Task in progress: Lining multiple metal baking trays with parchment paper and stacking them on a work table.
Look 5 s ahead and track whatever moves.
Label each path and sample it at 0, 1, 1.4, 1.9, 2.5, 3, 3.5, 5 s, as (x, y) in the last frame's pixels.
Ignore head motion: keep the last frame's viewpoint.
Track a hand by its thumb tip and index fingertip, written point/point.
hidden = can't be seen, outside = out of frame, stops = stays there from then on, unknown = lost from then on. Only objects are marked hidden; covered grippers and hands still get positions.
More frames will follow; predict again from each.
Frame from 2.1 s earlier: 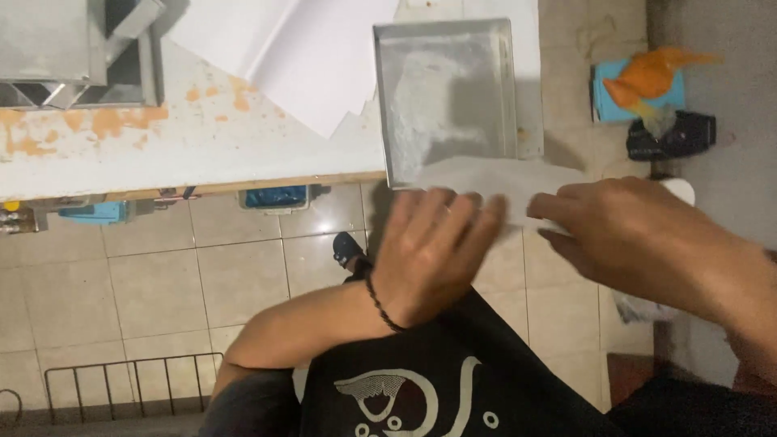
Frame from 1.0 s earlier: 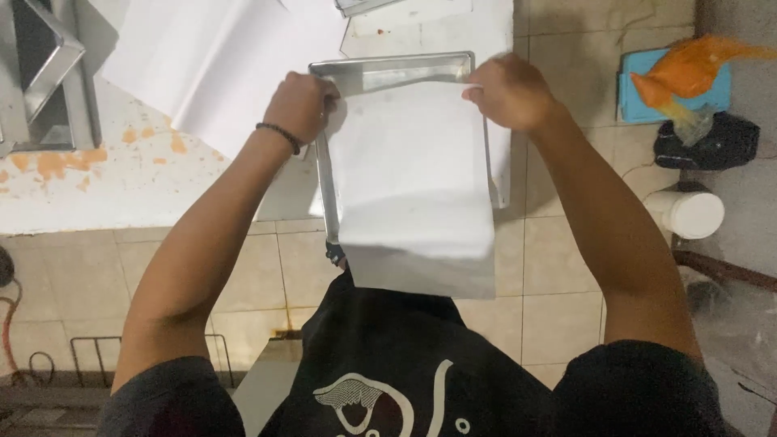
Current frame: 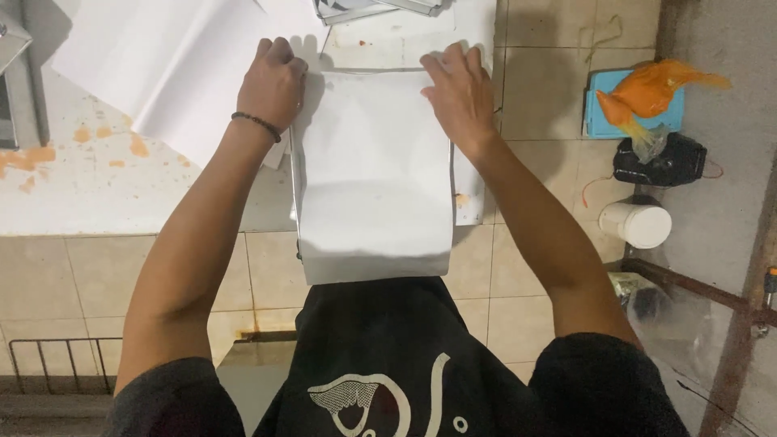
left hand: (286, 70)/(289, 86) (293, 72)/(300, 75) (293, 69)/(305, 75) (299, 68)/(310, 77) (324, 119)/(328, 94) (374, 252)/(354, 208) (337, 256)/(336, 250) (365, 130)/(371, 106)
right hand: (432, 85)/(433, 68) (451, 83)/(438, 85) (451, 79)/(437, 79) (460, 79)/(445, 78) (441, 135)/(450, 123) (416, 249)/(424, 194) (435, 251)/(437, 244) (426, 142)/(418, 115)

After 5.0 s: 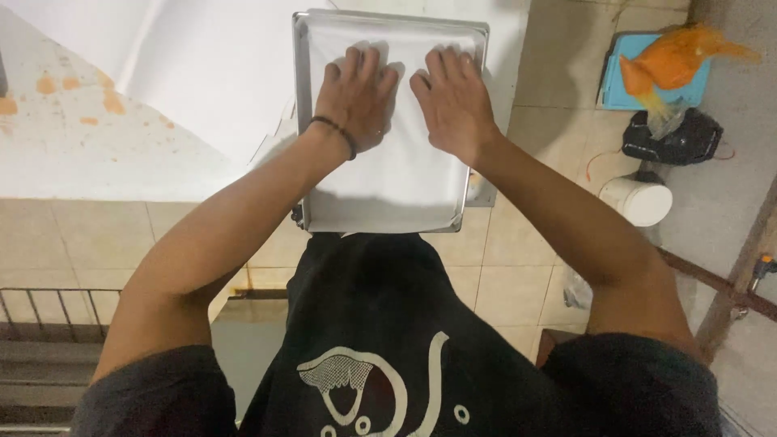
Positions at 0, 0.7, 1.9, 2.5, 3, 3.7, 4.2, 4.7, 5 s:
square metal baking tray: (388, 124) (388, 124) (388, 124) (388, 124) (388, 124) (388, 124) (388, 124) (388, 124) (386, 95)
white parchment paper sheet: (388, 127) (395, 128) (393, 120) (393, 107) (396, 98) (394, 101) (388, 106) (386, 106) (388, 98)
left hand: (375, 93)/(383, 64) (362, 241)/(351, 222) (449, 103)/(443, 60) (449, 134)/(464, 87) (445, 136)/(439, 84) (391, 222)/(383, 202) (370, 194)/(370, 194) (317, 198)/(313, 203) (302, 166)/(282, 142)
right hand: (442, 110)/(436, 78) (424, 227)/(428, 222) (472, 111)/(480, 96) (468, 118)/(478, 117) (468, 122)/(476, 116) (423, 219)/(433, 202) (409, 199)/(404, 198) (429, 192)/(437, 197) (460, 158)/(483, 154)

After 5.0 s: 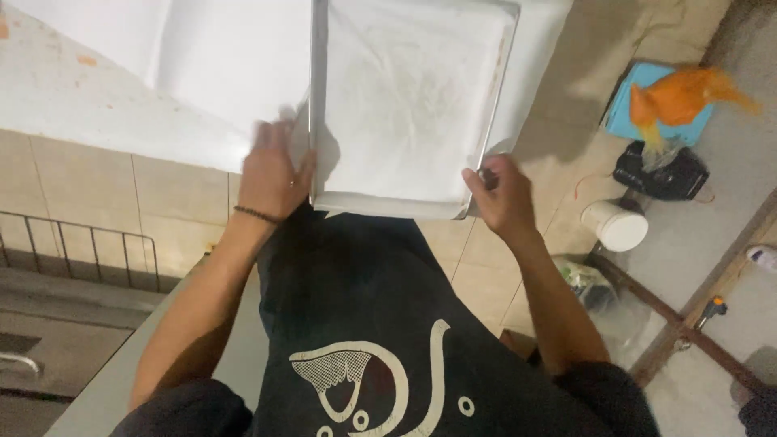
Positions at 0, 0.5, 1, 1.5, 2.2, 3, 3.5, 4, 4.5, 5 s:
square metal baking tray: (408, 103) (523, 22) outside outside outside hidden hidden hidden hidden hidden
white parchment paper sheet: (408, 103) (525, 25) outside outside outside hidden hidden hidden hidden hidden
square metal baking tray: hidden hidden outside outside outside outside (46, 100) (431, 143) (446, 142) (446, 142)
white parchment paper sheet: hidden (263, 19) (263, 19) (263, 19) (263, 19) (283, 21) (461, 11) (662, 393) (579, 367) (460, 193)
left hand: (311, 155)/(295, 128) (285, 138)/(251, 81) (265, 162)/(249, 132) (201, 189)/(190, 165) outside outside outside (354, 98)/(352, 95) (468, 370)/(533, 272) (385, 119)/(383, 120)
right hand: (466, 174)/(488, 174) (623, 94)/(649, 101) outside outside (267, 133)/(282, 123) (263, 130)/(279, 128) (608, 72)/(644, 63) (710, 418)/outside (504, 311)/(520, 296) (584, 154)/(583, 140)

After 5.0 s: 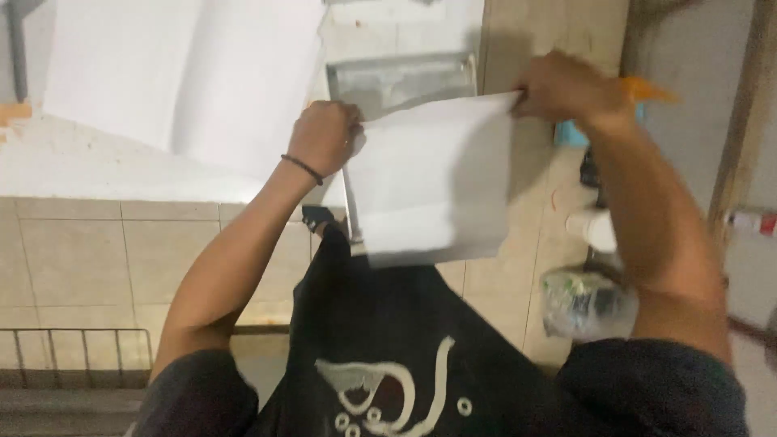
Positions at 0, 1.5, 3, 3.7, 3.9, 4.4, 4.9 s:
white parchment paper sheet: (431, 180) (409, 154) (410, 152) (410, 156) (410, 156) (414, 144) (405, 140)
left hand: (353, 127)/(353, 130) (325, 69)/(321, 78) (334, 61)/(340, 69) (325, 64)/(334, 76) (326, 62)/(333, 75) (356, 106)/(407, 72) (370, 225)/(384, 204)
right hand: (518, 114)/(515, 107) (472, 54)/(481, 54) (449, 63)/(451, 59) (446, 76)/(469, 65) (470, 56)/(473, 69) (473, 61)/(475, 28) (484, 61)/(464, 71)

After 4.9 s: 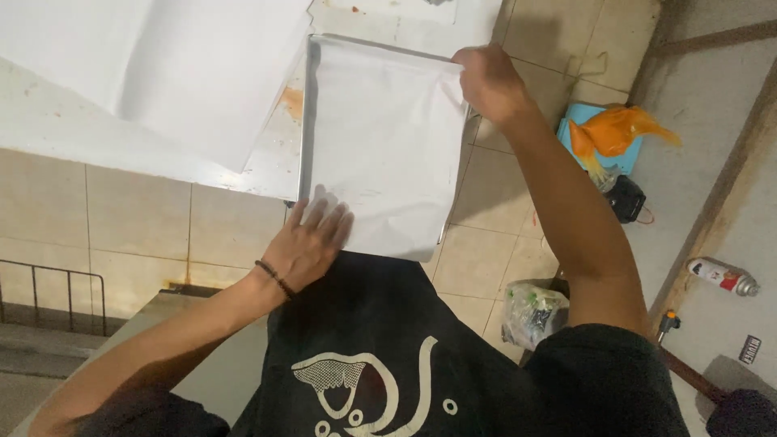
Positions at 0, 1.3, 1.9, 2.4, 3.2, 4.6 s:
white parchment paper sheet: (385, 148) (383, 155) (381, 157) (377, 164) (382, 155) (375, 142)
left hand: (331, 234)/(348, 214) (334, 31)/(338, 48) (335, 23)/(337, 36) (335, 60)/(341, 50) (359, 246)/(359, 199) (330, 145)/(327, 138)
right hand: (483, 79)/(461, 84) (481, 77)/(466, 83) (458, 74)/(465, 76) (457, 85)/(472, 67) (410, 259)/(421, 209) (430, 148)/(432, 143)

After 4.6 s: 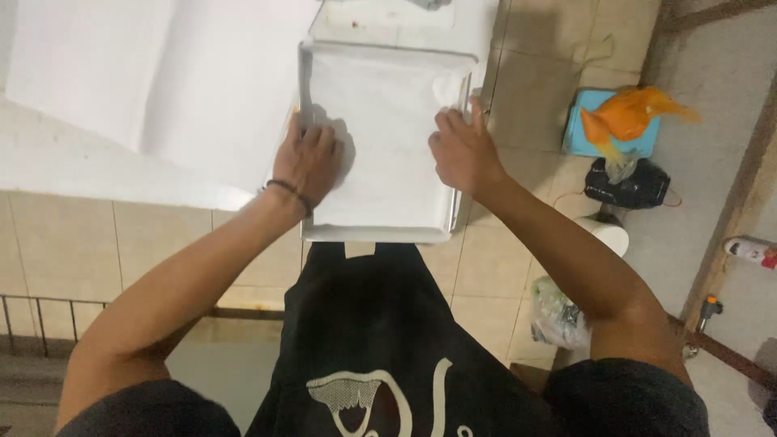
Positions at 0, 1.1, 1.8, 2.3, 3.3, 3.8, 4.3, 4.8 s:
square metal baking tray: (385, 141) (385, 141) (385, 141) (385, 141) (385, 141) (385, 141) (395, 133) (385, 163)
white parchment paper sheet: (385, 143) (388, 141) (381, 146) (382, 140) (379, 134) (375, 129) (386, 135) (377, 163)
left hand: (341, 151)/(337, 144) (360, 232)/(357, 220) (334, 236)/(334, 234) (325, 237)/(322, 232) (393, 218)/(393, 204) (356, 230)/(356, 219) (341, 222)/(326, 203) (308, 241)/(301, 227)
right hand: (440, 144)/(442, 139) (397, 252)/(406, 225) (393, 229)/(389, 232) (421, 227)/(421, 228) (421, 241)/(416, 207) (433, 222)/(437, 216) (456, 189)/(460, 169) (457, 172)/(456, 159)

